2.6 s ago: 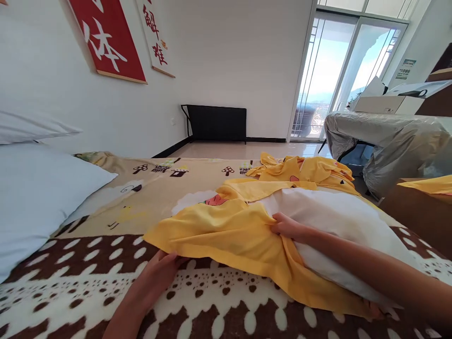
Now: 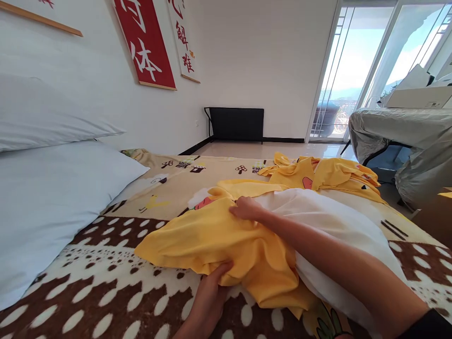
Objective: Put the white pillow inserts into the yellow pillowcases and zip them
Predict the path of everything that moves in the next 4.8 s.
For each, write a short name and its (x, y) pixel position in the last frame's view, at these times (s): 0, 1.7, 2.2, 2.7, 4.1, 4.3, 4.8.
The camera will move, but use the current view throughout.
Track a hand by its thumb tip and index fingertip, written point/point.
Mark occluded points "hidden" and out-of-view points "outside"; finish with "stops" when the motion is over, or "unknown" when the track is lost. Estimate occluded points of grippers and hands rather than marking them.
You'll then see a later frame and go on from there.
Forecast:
yellow printed pillowcase: (226, 243) (225, 234) (268, 151) (275, 196) (309, 186) (313, 192) (288, 191)
white pillow insert: (325, 235) hidden (380, 182) (396, 199) (413, 178) (422, 186) (400, 188)
left hand: (233, 264)/(228, 253) (221, 199)/(215, 201) (247, 182)/(245, 187) (247, 220)/(247, 218) (271, 213)/(284, 215) (280, 214)/(282, 218) (266, 190)/(263, 195)

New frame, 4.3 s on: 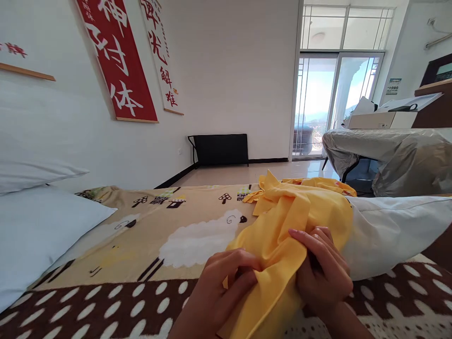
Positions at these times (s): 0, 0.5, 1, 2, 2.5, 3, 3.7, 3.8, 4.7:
yellow printed pillowcase: (290, 240) (264, 239) (268, 240) (261, 239) (257, 250) (282, 243) (254, 248) (254, 238) (267, 233)
white pillow insert: (388, 231) (371, 230) (382, 236) (366, 229) (375, 230) (391, 229) (378, 233) (370, 231) (375, 233)
left hand: (255, 276)/(259, 279) (238, 243)/(238, 247) (235, 254)/(237, 256) (242, 251)/(245, 247) (233, 257)/(222, 266) (267, 286)/(259, 303) (219, 236)/(220, 240) (220, 241)/(221, 240) (213, 239)/(212, 244)
right hand: (300, 244)/(293, 234) (258, 260)/(256, 248) (258, 274)/(249, 284) (275, 247)/(258, 243) (300, 224)/(294, 211) (314, 233)/(296, 221) (294, 250)/(283, 237) (269, 269)/(255, 250) (283, 228)/(283, 234)

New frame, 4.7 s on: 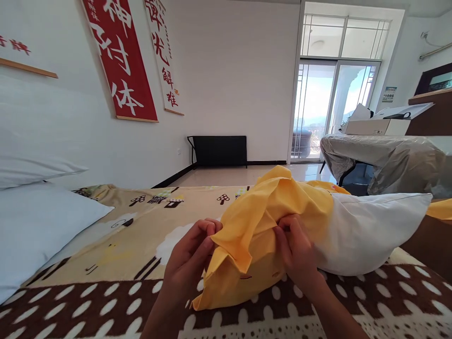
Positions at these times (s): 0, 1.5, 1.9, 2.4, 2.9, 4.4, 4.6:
yellow printed pillowcase: (265, 231) (276, 228) (264, 224) (245, 235) (234, 244) (223, 264) (223, 261)
white pillow insert: (364, 231) (359, 228) (356, 228) (355, 233) (348, 240) (341, 277) (341, 280)
left hand: (213, 235)/(212, 241) (239, 265)/(251, 253) (237, 251)/(234, 245) (207, 229)/(207, 232) (206, 238)/(202, 231) (177, 234)/(181, 236) (187, 235)/(181, 231)
right hand: (280, 227)/(280, 233) (272, 257)/(266, 260) (264, 251)/(255, 234) (278, 228)/(276, 204) (248, 184)/(245, 191) (173, 224)/(188, 227) (178, 215)/(181, 217)

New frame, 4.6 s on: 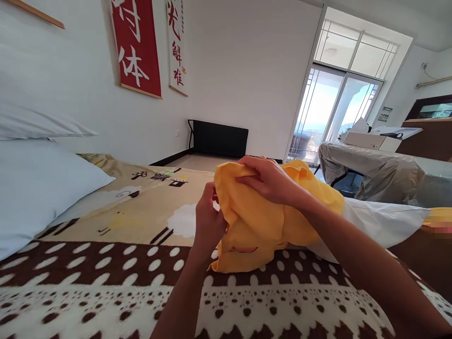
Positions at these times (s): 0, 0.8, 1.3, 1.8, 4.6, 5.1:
yellow printed pillowcase: (268, 218) (268, 220) (268, 219) (269, 218) (291, 209) (288, 208)
white pillow insert: (371, 226) (367, 221) (367, 219) (365, 218) (372, 225) (372, 223)
left hand: (233, 199)/(226, 195) (241, 207)/(238, 206) (230, 206)/(230, 209) (230, 205)/(228, 185) unknown
right hand: (239, 177)/(240, 180) (243, 177)/(239, 179) (247, 180)/(254, 186) (241, 180)/(247, 186) (255, 209)/(254, 207) (253, 212)/(250, 216)

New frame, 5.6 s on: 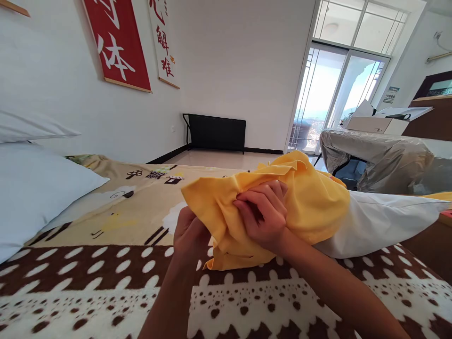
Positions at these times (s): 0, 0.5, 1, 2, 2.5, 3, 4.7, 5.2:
yellow printed pillowcase: (279, 205) (283, 204) (280, 206) (265, 203) (280, 198) (256, 195) (204, 181) (188, 222)
white pillow insert: (374, 223) (379, 222) (378, 224) (445, 276) outside (437, 307) (362, 235) (318, 232)
left hand: (215, 212)/(214, 225) (226, 208)/(225, 211) (230, 198)/(227, 198) (213, 103)/(196, 123) (215, 104)/(174, 123) (143, 35)/(122, 61) unknown
right hand: (239, 199)/(238, 204) (245, 201)/(238, 202) (244, 204)/(230, 201) (295, 176)/(306, 185) (354, 134)/(340, 143) (383, 200)/(375, 205) (349, 167)/(341, 157) (321, 177)/(313, 170)

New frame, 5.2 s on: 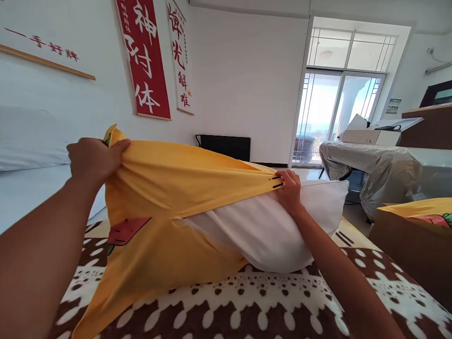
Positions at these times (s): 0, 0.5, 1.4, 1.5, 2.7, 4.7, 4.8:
yellow printed pillowcase: (173, 212) (181, 219) (187, 233) (189, 232) (192, 240) (227, 181) (226, 197)
white pillow insert: (272, 226) (265, 229) (273, 223) (274, 222) (287, 241) (240, 213) (235, 233)
left hand: (134, 149)/(106, 152) (138, 179)/(123, 165) (241, 240)/(238, 239) (240, 245)/(237, 242) (247, 250)/(250, 256) unknown
right hand: (282, 184)/(275, 178) (276, 193)/(272, 195) (248, 221)/(251, 212) (248, 221)/(250, 211) (252, 217)/(250, 216) (266, 208)/(260, 199) (254, 226)/(245, 217)

